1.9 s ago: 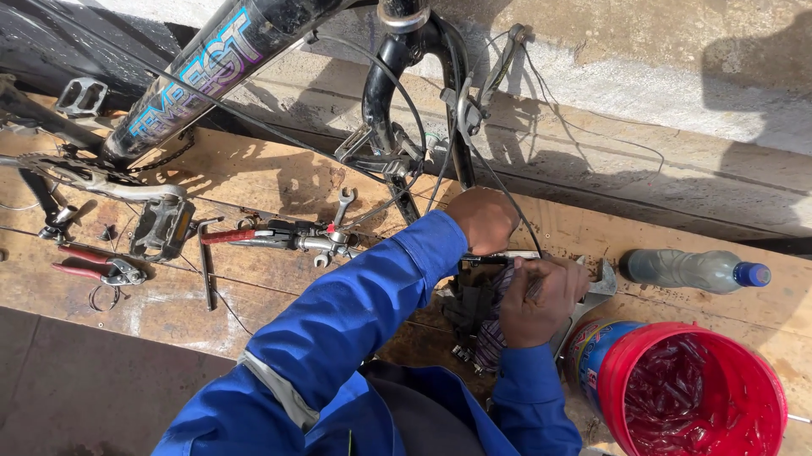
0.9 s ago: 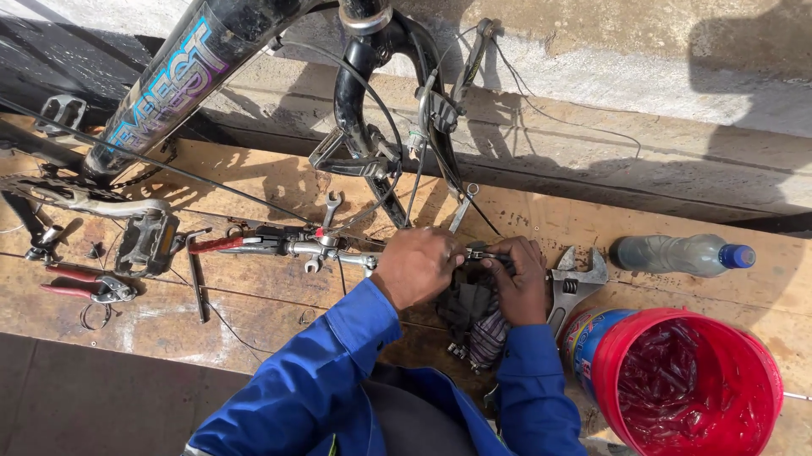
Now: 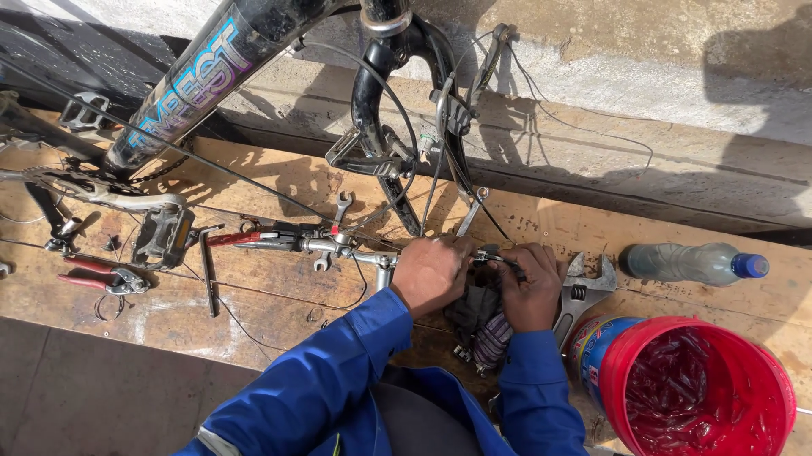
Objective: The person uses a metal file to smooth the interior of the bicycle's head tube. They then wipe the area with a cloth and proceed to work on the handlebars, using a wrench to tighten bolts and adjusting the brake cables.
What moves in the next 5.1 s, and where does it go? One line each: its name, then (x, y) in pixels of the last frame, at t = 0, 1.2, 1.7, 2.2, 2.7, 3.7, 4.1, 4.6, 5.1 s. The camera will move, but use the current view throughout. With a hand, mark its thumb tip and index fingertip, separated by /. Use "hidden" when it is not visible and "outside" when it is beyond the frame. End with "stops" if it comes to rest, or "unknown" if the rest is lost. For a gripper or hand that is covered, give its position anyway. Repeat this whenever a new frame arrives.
thin steel inner cable: (273, 346) (288, 367) (248, 394) (225, 410) (221, 402) (193, 384) (190, 384) (190, 374) (176, 382)
left hand: (468, 260)/(457, 263) (467, 307)/(463, 301) (404, 362)/(402, 346) (371, 400)/(386, 383) (365, 377)/(379, 370) (337, 347)/(363, 339) (322, 339)/(351, 333) (353, 327)/(311, 343) (345, 323)/(361, 321)
right hand: (493, 253)/(498, 254) (491, 291)/(497, 267) (465, 336)/(458, 366) (434, 371)/(438, 363) (413, 358)/(426, 375) (383, 344)/(426, 375) (377, 351)/(373, 331) (405, 368)/(368, 347) (406, 344)/(403, 316)

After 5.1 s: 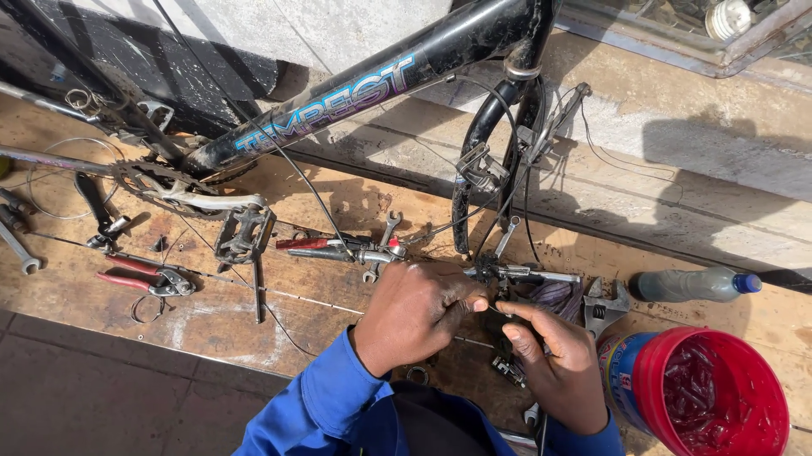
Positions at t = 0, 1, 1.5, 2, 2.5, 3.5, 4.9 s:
thin steel inner cable: (307, 353) (309, 352) (306, 351) (311, 360) (439, 307) (368, 374) (349, 310)
left hand: (463, 305)/(477, 304) (460, 324)/(474, 317) (469, 304)/(474, 304) (484, 326)/(484, 317) (418, 298)/(418, 296) (317, 327)/(313, 319) (326, 315)/(328, 294)
right hand: (513, 326)/(499, 307) (494, 319)/(499, 339) (533, 326)/(526, 316) (503, 332)/(505, 324) (559, 351)/(550, 347) (523, 378)/(518, 359) (421, 343)/(426, 329)

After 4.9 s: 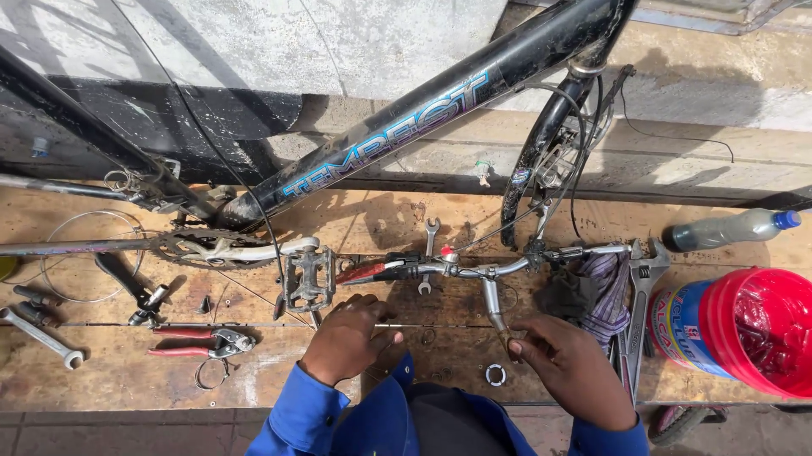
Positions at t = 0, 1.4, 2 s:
thin steel inner cable: (425, 326) (402, 325) (403, 325)
left hand: (401, 335)/(393, 314) (380, 336)/(371, 318) (373, 337)/(365, 322)
right hand: (515, 343)/(509, 327) (475, 340)/(474, 320) (468, 343)/(468, 323)

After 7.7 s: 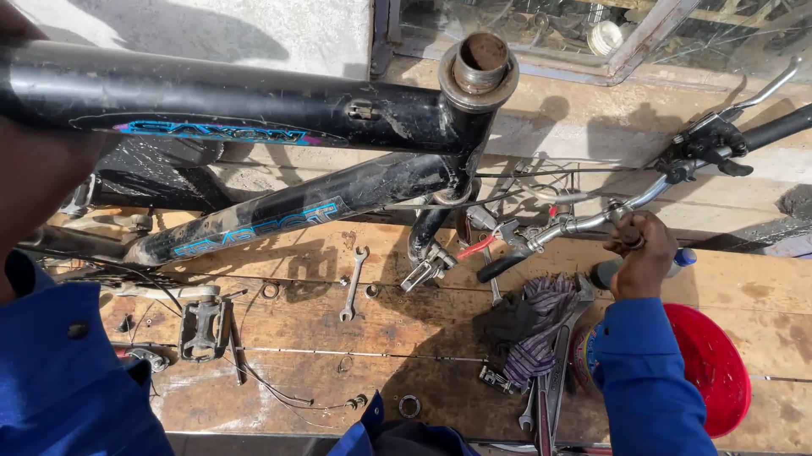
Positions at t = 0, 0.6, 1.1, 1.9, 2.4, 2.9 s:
chrome handlebar with stem and brake levers: (618, 212) (608, 210) (597, 217) (601, 232) (606, 246) (594, 247)
right hand: (646, 220)/(624, 226) (643, 224)/(628, 217) (654, 228)/(612, 224) (650, 268)/(606, 248) (634, 290)/(617, 272) (583, 296)/(574, 282)

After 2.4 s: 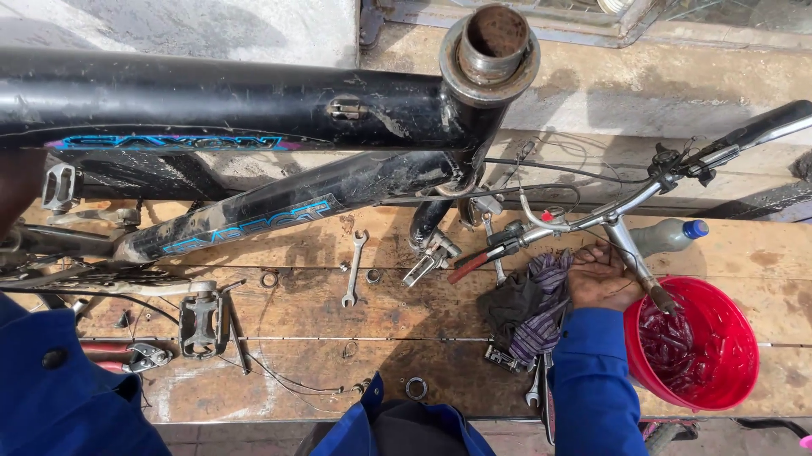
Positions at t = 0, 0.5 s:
right hand: (636, 261)/(619, 243) (584, 268)/(575, 254)

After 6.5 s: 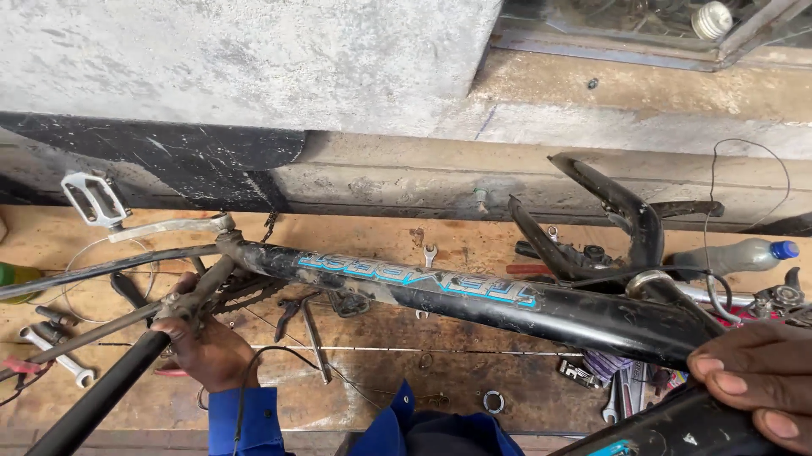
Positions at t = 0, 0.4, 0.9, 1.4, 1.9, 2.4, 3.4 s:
black bicycle frame with fork: (431, 291) (417, 295) (432, 301) (565, 414) (588, 376) (596, 368) (590, 349)
red grease bucket with blue label: hidden (754, 346) (754, 346) (754, 346) (754, 346) (752, 362) outside
left hand: (156, 326)/(181, 282) (176, 304)/(193, 265) (203, 295)/(205, 289) outside outside/(699, 447) (679, 452)/(626, 424) (662, 432)/(614, 423)

